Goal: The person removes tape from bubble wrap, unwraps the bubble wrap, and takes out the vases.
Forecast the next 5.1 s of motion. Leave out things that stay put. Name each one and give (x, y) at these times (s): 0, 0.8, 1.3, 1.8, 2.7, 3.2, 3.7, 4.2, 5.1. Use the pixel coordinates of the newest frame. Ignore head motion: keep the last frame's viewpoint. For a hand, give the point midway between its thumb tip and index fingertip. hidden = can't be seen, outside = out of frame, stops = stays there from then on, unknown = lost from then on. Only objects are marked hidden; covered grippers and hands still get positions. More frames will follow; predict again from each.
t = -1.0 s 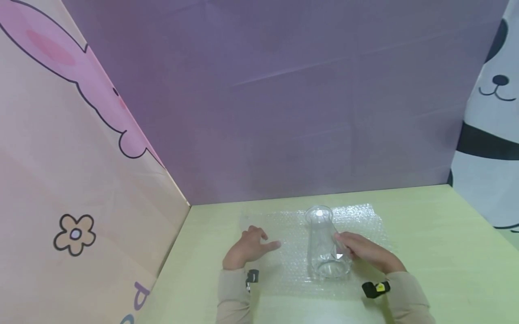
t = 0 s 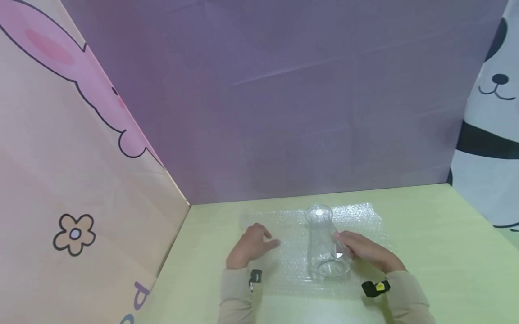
left hand: (276, 240) (277, 236) (284, 233) (289, 239) (293, 247) stops
right hand: (343, 241) (343, 241) (343, 241) (343, 241) (344, 241) (342, 240) (335, 235) (331, 237) (333, 241)

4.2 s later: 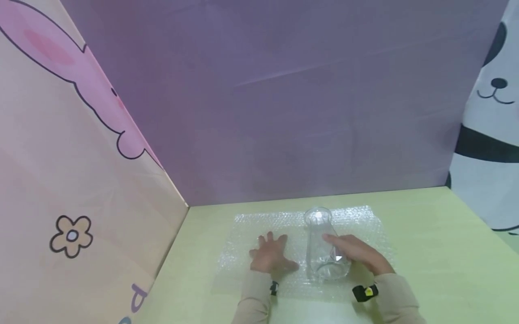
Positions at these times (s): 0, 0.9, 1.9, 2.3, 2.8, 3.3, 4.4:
clear glass vase: (326, 247) (327, 247) (327, 246) (327, 245) (328, 243) (328, 241) (328, 232)

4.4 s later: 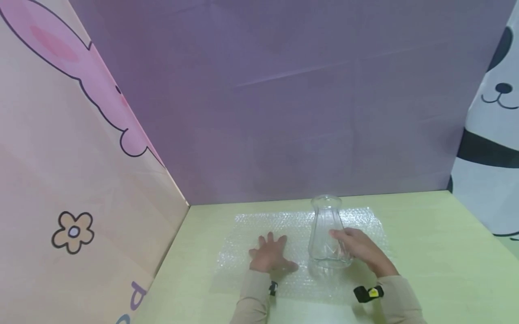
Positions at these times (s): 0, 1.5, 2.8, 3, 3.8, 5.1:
clear glass vase: (329, 234) (336, 225) (341, 220) (343, 219) (347, 217) (354, 215)
right hand: (335, 233) (341, 230) (348, 222) (349, 222) (353, 219) (359, 218)

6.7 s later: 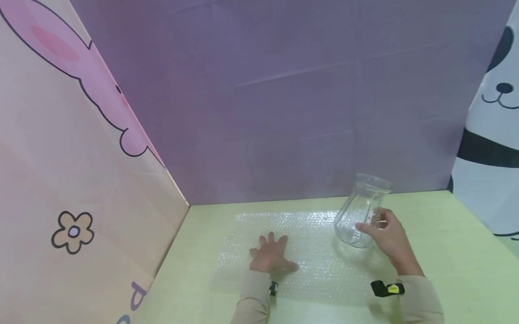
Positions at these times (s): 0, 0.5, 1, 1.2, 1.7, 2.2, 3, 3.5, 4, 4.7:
clear glass vase: (362, 212) (365, 212) (367, 211) (368, 210) (372, 210) (375, 208) (380, 207) (385, 207) (392, 206) (409, 206)
right hand: (365, 216) (368, 215) (370, 215) (372, 215) (375, 215) (378, 214) (381, 214) (383, 215) (389, 214) (404, 213)

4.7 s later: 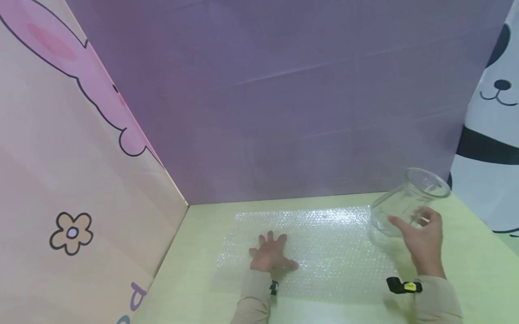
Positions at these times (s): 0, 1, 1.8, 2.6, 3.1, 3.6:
clear glass vase: (408, 203) (417, 206) (419, 209) (417, 212) stops
right hand: (403, 211) (418, 213) (422, 216) (420, 219) stops

